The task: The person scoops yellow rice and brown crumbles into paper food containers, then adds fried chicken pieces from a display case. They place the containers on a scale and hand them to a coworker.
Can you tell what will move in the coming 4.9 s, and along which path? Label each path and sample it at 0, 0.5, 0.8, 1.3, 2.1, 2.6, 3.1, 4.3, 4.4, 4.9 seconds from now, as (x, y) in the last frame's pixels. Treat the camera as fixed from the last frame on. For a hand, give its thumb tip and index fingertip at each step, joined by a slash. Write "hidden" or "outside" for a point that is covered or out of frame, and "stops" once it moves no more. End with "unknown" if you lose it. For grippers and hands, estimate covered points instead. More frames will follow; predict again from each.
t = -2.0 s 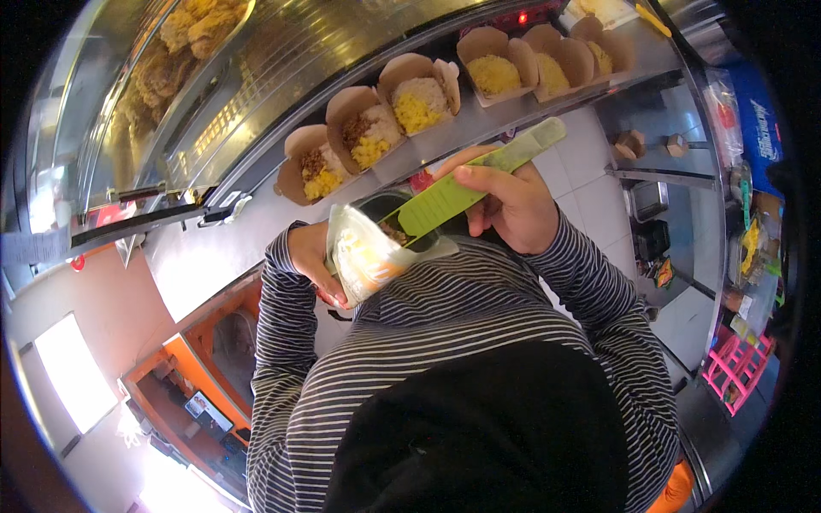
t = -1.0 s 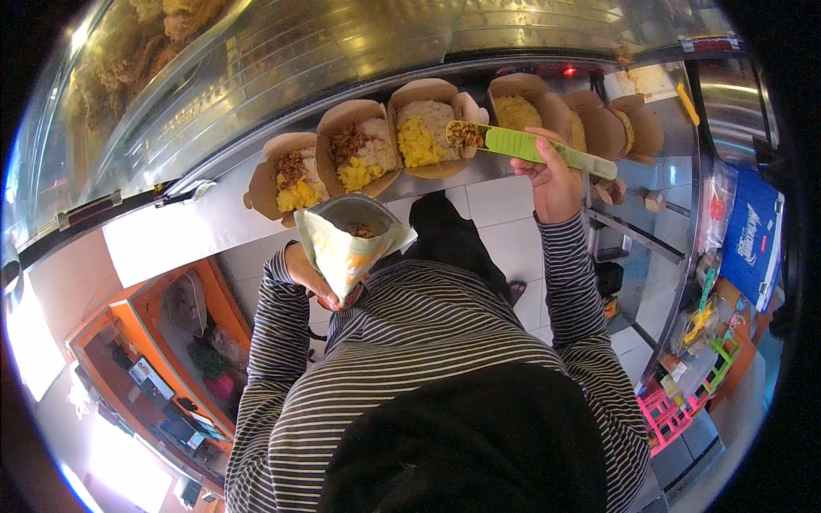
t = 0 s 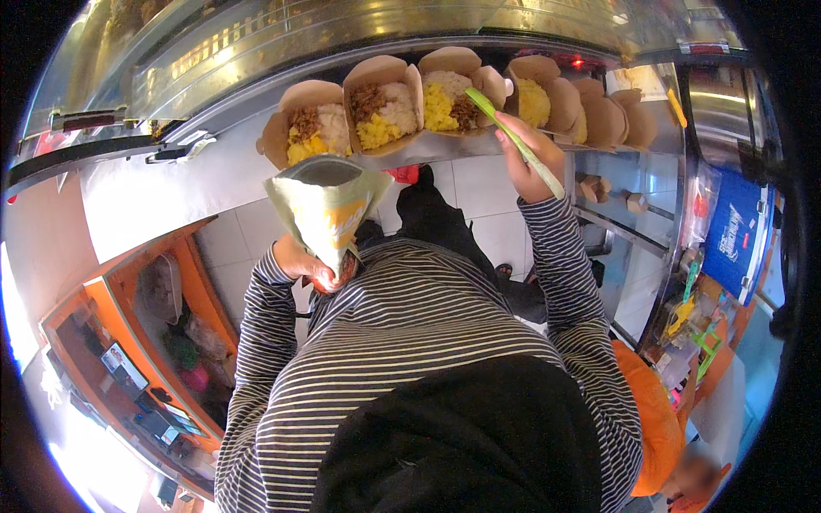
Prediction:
pale yellow foil pouch of crumbles: (327, 205) (327, 213) (329, 217) (359, 243) (385, 199) (374, 194) (357, 203) (257, 220) (243, 211) (93, 247)
green plastic measuring scoop: (513, 139) (502, 135) (514, 133) (563, 177) (511, 168) (536, 141) (523, 151) (470, 286) (476, 302) (224, 409)
left hand: (331, 279)/(350, 237) (325, 296)/(355, 246) (335, 304)/(354, 249) (324, 301)/(346, 270) (366, 252)/(376, 182) (351, 252)/(359, 192) (344, 266)/(351, 200) (118, 313)/(193, 200) (108, 308)/(174, 193) (65, 274)/(82, 175)
right hand: (502, 138)/(500, 118) (492, 135)/(490, 117) (499, 135)/(497, 113) (597, 181)/(574, 152) (533, 158)/(512, 149) (529, 133)/(528, 118) (515, 151)/(513, 132) (392, 311)/(362, 265) (381, 321)/(346, 274) (162, 388)/(125, 395)

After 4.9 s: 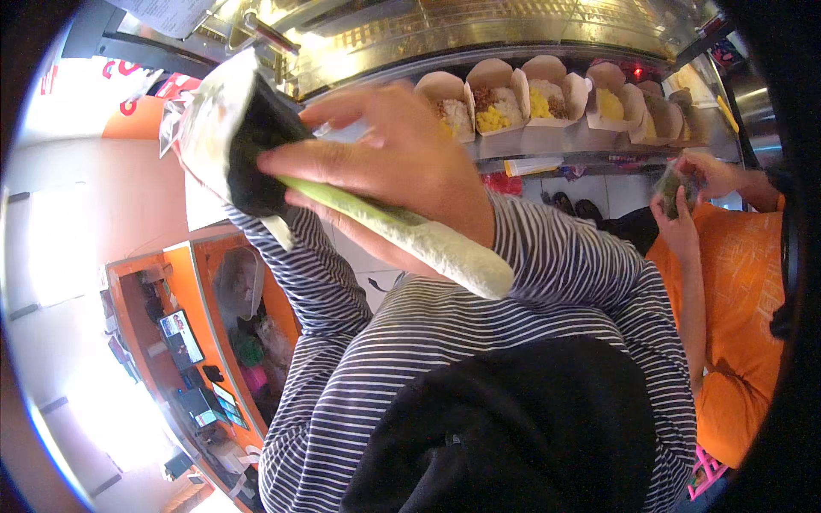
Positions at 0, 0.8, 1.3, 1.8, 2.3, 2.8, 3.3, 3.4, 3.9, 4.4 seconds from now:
pale yellow foil pouch of crumbles: (233, 139) (270, 118) (287, 118) (301, 127) (324, 154) (336, 169) (333, 177) (334, 176) (341, 164) (338, 150)
green plastic measuring scoop: (366, 215) (364, 111) (350, 187) (360, 175) (379, 147) (369, 174) (378, 175) (380, 172) (388, 156) (394, 158)
left hand: (198, 143)/(243, 83) (349, 84)/(355, 95) (254, 103)/(280, 77) (244, 126)/(264, 98) (253, 158)/(263, 137) (277, 171)/(286, 157) (273, 175)/(283, 161) (271, 176)/(281, 161) (282, 170)/(300, 151) (294, 158)/(310, 139)
right hand: (304, 183)/(277, 147) (331, 130)/(308, 90) (361, 165)/(340, 152) (343, 166)/(323, 135) (340, 165)/(331, 149) (334, 180)/(330, 169) (344, 177)/(340, 174) (348, 174)/(341, 173) (358, 159)/(354, 154) (380, 147)/(373, 138)

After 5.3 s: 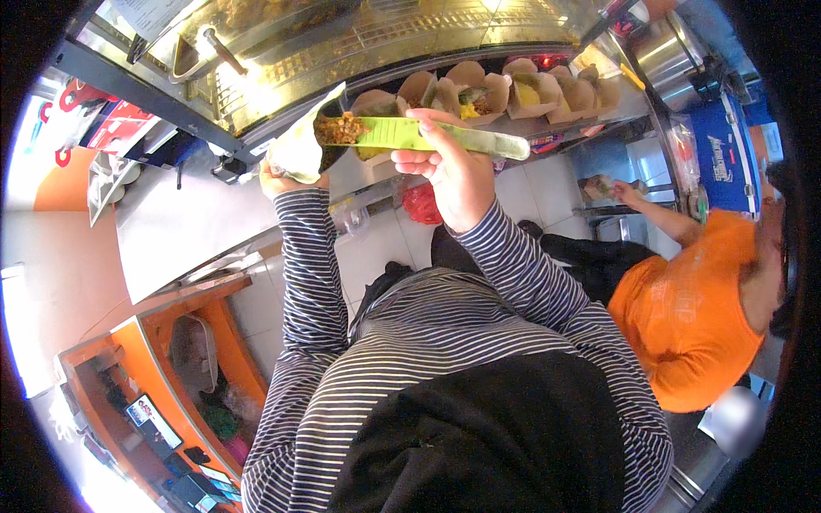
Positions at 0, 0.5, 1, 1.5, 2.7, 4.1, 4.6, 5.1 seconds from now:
pale yellow foil pouch of crumbles: (305, 141) (354, 113) (399, 89) (390, 126) (395, 130) (393, 126) (435, 116) (427, 86)
green plastic measuring scoop: (421, 135) (491, 89) (549, 73) (579, 105) (567, 101) (590, 87) (565, 123) (570, 98)
left hand: (265, 154)/(277, 131) (304, 125)/(323, 102) (349, 88)/(366, 76) (350, 103)/(370, 97) (355, 96)/(378, 88) (346, 95)/(371, 86) (377, 68)/(399, 63) (382, 60)/(403, 59)
right hand: (434, 120)/(415, 112) (513, 82)/(493, 73) (575, 73)/(557, 62) (592, 106)/(583, 100) (562, 103)/(557, 91) (598, 93)/(592, 83) (537, 102)/(529, 89) (589, 96)/(574, 90)

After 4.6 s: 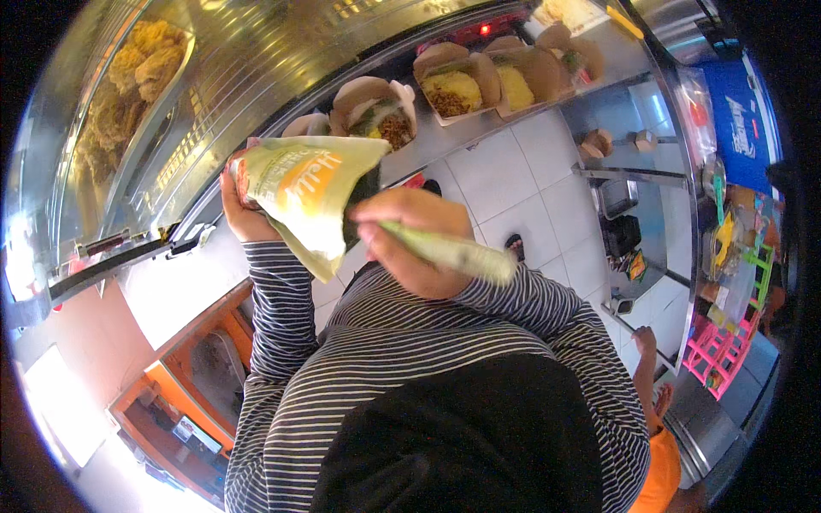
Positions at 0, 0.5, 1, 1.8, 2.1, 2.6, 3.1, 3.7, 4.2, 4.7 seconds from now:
pale yellow foil pouch of crumbles: (312, 192) (301, 146) (288, 173) (303, 181) (305, 201) (356, 239) (414, 151) (455, 59) (438, 73) (396, 135)
green plastic measuring scoop: (430, 246) (469, 157) (518, 111) (518, 211) (438, 309) (460, 316) (543, 175) (592, 61) (593, 48) (578, 79)
left hand: (225, 173)/(251, 144) (232, 150)/(265, 123) (235, 160)/(258, 143) (243, 175)/(269, 146) (208, 210)/(229, 158) (244, 242)/(260, 195) (302, 144)/(319, 103) (384, 67)/(396, 40) (375, 82)/(379, 63) (329, 151)/(333, 121)
right hand: (374, 226)/(362, 203) (508, 144)/(483, 132) (511, 113)/(506, 99) (538, 242)/(515, 199) (404, 299)/(385, 276) (397, 320)/(386, 290) (492, 167)/(473, 153) (593, 53)/(571, 48) (609, 41)/(589, 37) (588, 70)/(571, 68)

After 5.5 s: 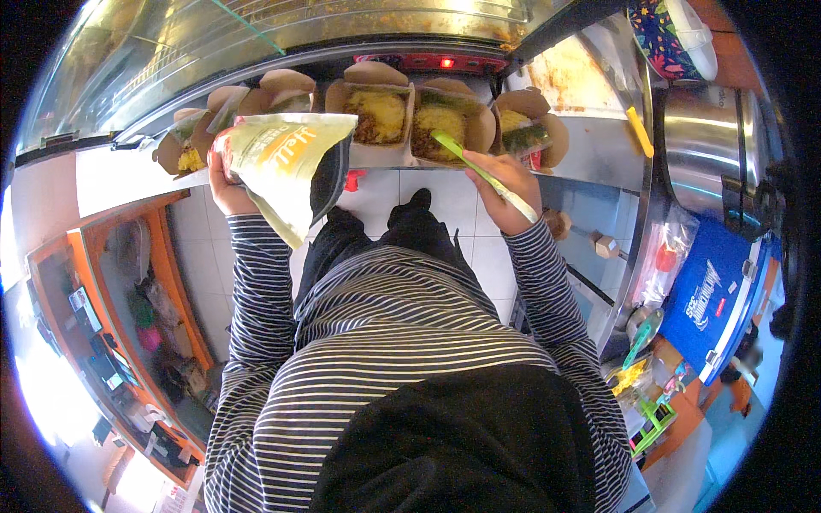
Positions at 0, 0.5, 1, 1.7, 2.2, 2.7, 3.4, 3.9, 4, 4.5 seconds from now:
pale yellow foil pouch of crumbles: (290, 167) (298, 173) (301, 163) (305, 134) (291, 145) (297, 153) (385, 133) (404, 117) (409, 109) (379, 79)
green plastic measuring scoop: (482, 173) (478, 172) (519, 193) (500, 153) (487, 155) (521, 148) (490, 210) (515, 172) (528, 166) (537, 140)
left hand: (214, 150)/(230, 127) (211, 162)/(243, 124) (228, 152)/(254, 123) (235, 134)/(258, 111) (224, 152)/(246, 125) (236, 150)/(259, 125) (298, 85)/(333, 59) (322, 65)/(355, 47) (324, 61)/(354, 40) (304, 58)/(335, 39)
right hand: (471, 174)/(470, 150) (468, 178)/(458, 157) (533, 199)/(522, 163) (537, 150)/(520, 135) (480, 150)/(479, 135) (546, 146)/(534, 129) (436, 188)/(446, 149) (480, 141)/(461, 121) (493, 139)/(479, 117) (540, 124)/(521, 111)

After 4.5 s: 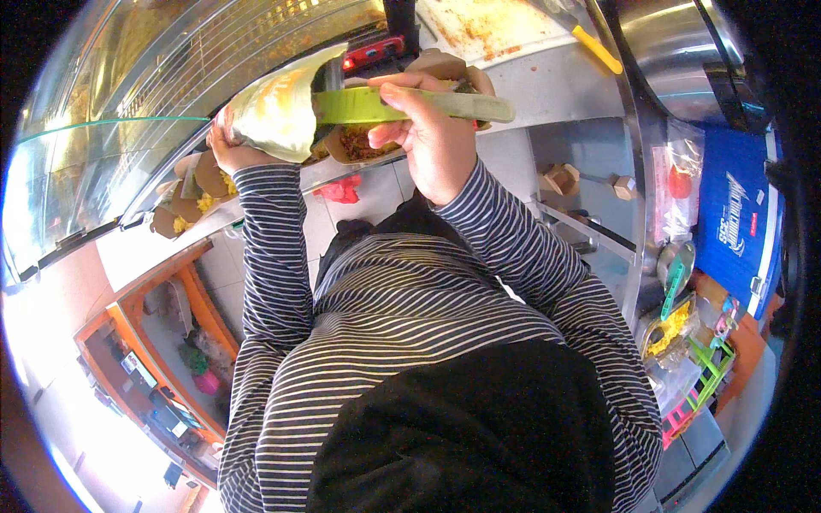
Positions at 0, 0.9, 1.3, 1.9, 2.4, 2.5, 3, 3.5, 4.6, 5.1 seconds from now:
pale yellow foil pouch of crumbles: (282, 109) (258, 128) (235, 160) (245, 165) (255, 162) (256, 162) (255, 169) (257, 168) (262, 163) (251, 157)
green plastic measuring scoop: (404, 105) (507, 87) (487, 111) (474, 122) (493, 96) (490, 94) (493, 109) (474, 128) (384, 159) (501, 104)
left hand: (212, 123)/(234, 94) (196, 149)/(210, 119) (182, 186)/(199, 151) (185, 180)/(207, 144) (193, 170)/(217, 138) (196, 172)/(216, 139) (198, 178)/(215, 147) stops
right hand: (394, 89)/(378, 85) (533, 82)/(517, 72) (484, 103)/(479, 94) (471, 126)/(466, 106) (481, 100)/(473, 85) (483, 101)/(474, 86) (490, 117)/(474, 104) (472, 134)/(460, 116) (385, 140)/(367, 136) (501, 100)/(498, 84)

